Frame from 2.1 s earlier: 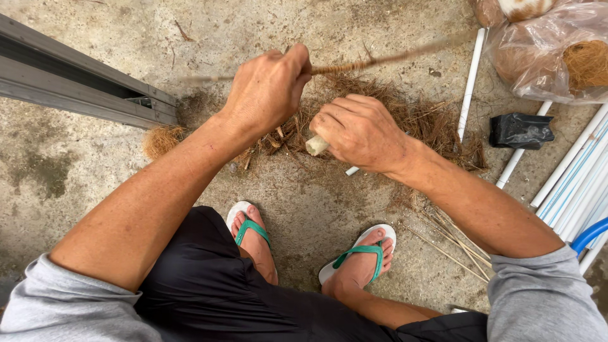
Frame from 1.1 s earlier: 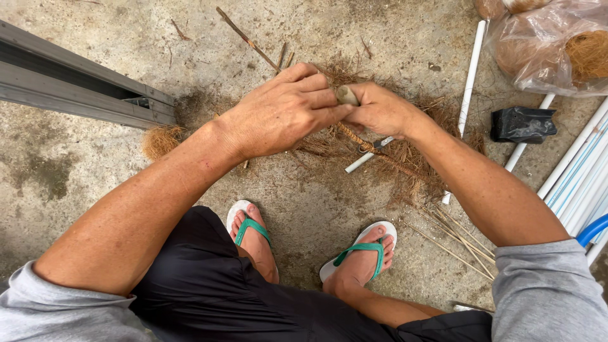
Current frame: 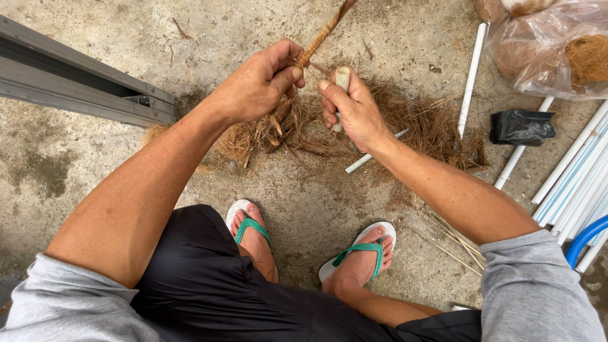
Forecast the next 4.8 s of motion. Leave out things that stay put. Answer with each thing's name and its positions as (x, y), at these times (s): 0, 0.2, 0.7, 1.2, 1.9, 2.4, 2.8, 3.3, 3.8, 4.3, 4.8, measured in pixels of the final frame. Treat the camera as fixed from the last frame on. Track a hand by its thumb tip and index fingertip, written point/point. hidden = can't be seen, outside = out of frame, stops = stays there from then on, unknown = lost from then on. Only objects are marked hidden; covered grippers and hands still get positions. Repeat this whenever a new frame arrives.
stick wrapped in coconut fiber: (318, 41) (323, 35) (330, 47) (340, 74) (351, 140) (356, 139) (329, 62) (328, 42) (345, 66) (341, 121) (351, 127)
beige thread spool tube: (341, 87) (348, 86) (326, 124) (316, 146) (368, 93) (350, 96) (339, 91) (336, 102) (317, 135) (361, 100) (357, 90)
left hand: (300, 69)/(305, 65) (296, 65)/(304, 57) (303, 70)/(303, 63) (303, 78)/(300, 88) (323, 121)/(347, 114) (302, 88)/(323, 92) (288, 77)/(295, 73) (298, 64)/(304, 53) (308, 75)/(304, 76) (326, 111)/(316, 114) (308, 114)/(333, 105)
right hand: (324, 85)/(333, 89) (327, 87)/(340, 91) (306, 128)/(322, 127) (312, 140)/(321, 133) (347, 108)/(364, 109) (334, 99)/(346, 115) (322, 85)/(324, 91) (313, 106)/(328, 106) (312, 132)/(319, 126) (343, 96)/(358, 99) (336, 107)/(355, 110)

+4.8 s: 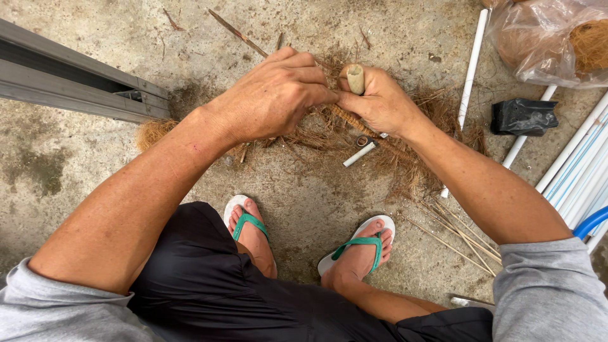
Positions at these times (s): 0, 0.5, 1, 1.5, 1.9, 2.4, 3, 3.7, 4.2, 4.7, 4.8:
stick wrapped in coconut fiber: (350, 119) (347, 130) (325, 28) (337, 42) (344, 83) (354, 118) (336, 127) (340, 31) (353, 76) (352, 121) (350, 123)
beige thread spool tube: (355, 81) (332, 97) (342, 78) (326, 110) (319, 137) (371, 76) (346, 85) (342, 90) (314, 130) (365, 76) (362, 74)
left hand: (305, 106)/(331, 96) (281, 73)/(295, 77) (296, 55)/(301, 46) (303, 63)/(302, 60) (302, 79)/(303, 85) (327, 106)/(324, 102) (289, 65)/(309, 76) (302, 60)/(306, 52) (309, 77)/(308, 85) (319, 110)/(313, 107) (320, 110)/(322, 105)
right hand: (334, 99)/(354, 101) (320, 87)/(322, 96) (327, 78)/(329, 81) (307, 115)/(321, 114) (313, 128)/(323, 120) (343, 93)/(361, 91) (333, 83)/(330, 88) (323, 95)/(331, 93) (314, 133)/(322, 122) (340, 95)/(360, 94) (339, 96)/(359, 93)

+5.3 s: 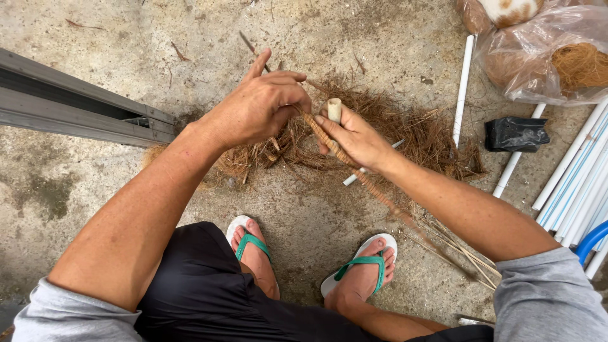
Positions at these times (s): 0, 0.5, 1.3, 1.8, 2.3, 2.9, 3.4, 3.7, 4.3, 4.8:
stick wrapped in coconut fiber: (340, 154) (325, 68) (329, 45) (357, 57) (409, 122) (364, 136) (364, 142) (359, 138) (309, 38) (322, 21)
beige thread spool tube: (334, 116) (330, 118) (350, 113) (316, 151) (343, 135) (352, 98) (333, 115) (323, 117) (326, 105) (356, 98)
left hand: (294, 108)/(304, 110) (294, 95)/(300, 90) (304, 77)/(309, 73) (311, 89)/(313, 82) (320, 116)/(313, 118) (316, 126)/(332, 116) (286, 93)/(303, 95) (277, 90)/(288, 92) (289, 79)/(296, 77) (302, 67)/(311, 60)
right hand: (320, 119)/(321, 129) (320, 111)/(318, 114) (327, 118)/(340, 115) (313, 148)/(319, 137) (326, 129)/(340, 118) (333, 112)/(346, 114) (324, 98)/(318, 106) (310, 106)/(307, 108) (317, 96)/(310, 93) (330, 105)/(338, 96)

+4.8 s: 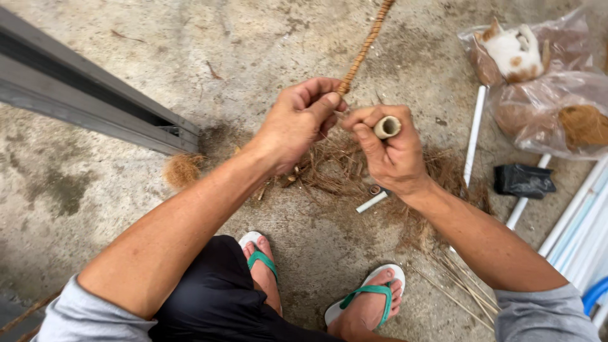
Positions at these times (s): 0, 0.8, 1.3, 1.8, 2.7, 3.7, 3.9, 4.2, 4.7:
stick wrapped in coconut fiber: (359, 59) (390, 61) (397, 61) (433, 59) (481, 121) (460, 112) (485, 143) (558, 191) outside
beige thread spool tube: (387, 127) (389, 109) (400, 115) (441, 124) (498, 155) (472, 132) (507, 160) (577, 222) outside
small tuft of coconut fiber: hidden hidden hidden hidden hidden (320, 168) (319, 139) (303, 101) (366, 78)
left hand: (337, 96)/(345, 91) (310, 108)/(331, 119) (331, 148)/(344, 142) (352, 126)/(377, 139) (323, 162)/(320, 158) (316, 167)/(315, 168) (313, 140)/(320, 139) (303, 99)/(303, 95) (362, 62)/(365, 65)
right hand: (362, 132)/(369, 124) (362, 111)/(358, 116) (367, 118)/(362, 124) (397, 122)/(387, 130) (461, 145)/(451, 153) (443, 129)/(442, 142) (476, 155)/(474, 168) (541, 200)/(526, 207) outside/(603, 211)

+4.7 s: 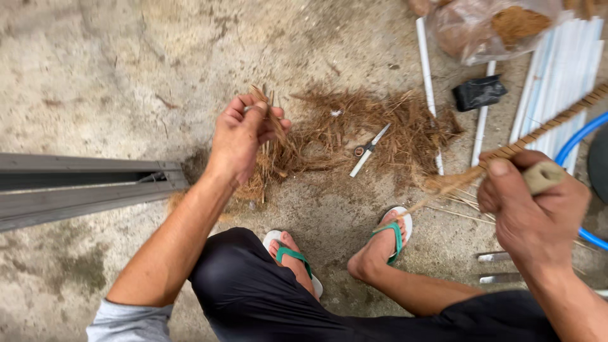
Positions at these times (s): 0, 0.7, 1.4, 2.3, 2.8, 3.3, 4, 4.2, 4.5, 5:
stick wrapped in coconut fiber: (527, 140) (583, 131) (524, 130) (523, 133) (517, 130) (509, 127) (503, 133) (502, 133) (498, 134) (494, 135)
beige thread spool tube: (541, 178) (538, 197) (508, 180) (507, 181) (501, 179) (495, 178) (492, 177) (493, 176) (488, 179) (487, 181)
small tuft of coconut fiber: (271, 116) (384, 139) (411, 186) (385, 161) (388, 161) (393, 184) (425, 194) (427, 194) stops
left hand: (259, 104)/(263, 105) (368, 146)/(358, 138) (392, 200)/(381, 201) (367, 182)/(377, 171) (380, 179)/(386, 178) (388, 185)/(385, 163) (407, 209)/(431, 167) (403, 215)/(428, 169) (409, 215)/(436, 189) (410, 209)/(434, 182)
right hand: (496, 164)/(487, 168) (498, 182)/(490, 182) (474, 169)/(469, 179) (472, 168)/(473, 178) (468, 168)/(467, 174) (462, 168)/(462, 176) (460, 168)/(462, 176) (460, 166)/(462, 176) (457, 170)/(460, 174) (456, 174)/(457, 178)

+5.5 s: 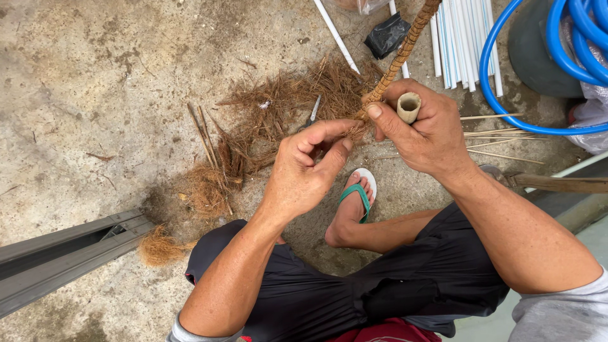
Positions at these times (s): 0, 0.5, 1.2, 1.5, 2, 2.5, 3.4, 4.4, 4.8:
stick wrapped in coconut fiber: (404, 52) (396, 54) (383, 55) (382, 55) (375, 54) (381, 57) (390, 64) (401, 60) (369, 55)
beige thread spool tube: (408, 107) (403, 108) (400, 106) (400, 104) (396, 108) (398, 109) (412, 115) (404, 115) (408, 144)
left hand: (348, 146)/(358, 129) (346, 140)/(342, 122) (350, 133)/(348, 134) (351, 132)/(347, 131) (352, 135)/(341, 134) (347, 131)/(348, 129) (351, 134)/(353, 137) (354, 131)/(355, 131) (333, 120)/(334, 122)
right hand: (373, 110)/(379, 114) (367, 113)/(374, 117) (365, 111)/(362, 111) (365, 109)/(361, 114) (363, 113)/(364, 125) (366, 111)/(365, 124) (369, 133)/(369, 118) (369, 123)/(370, 122) (363, 147)/(368, 133)

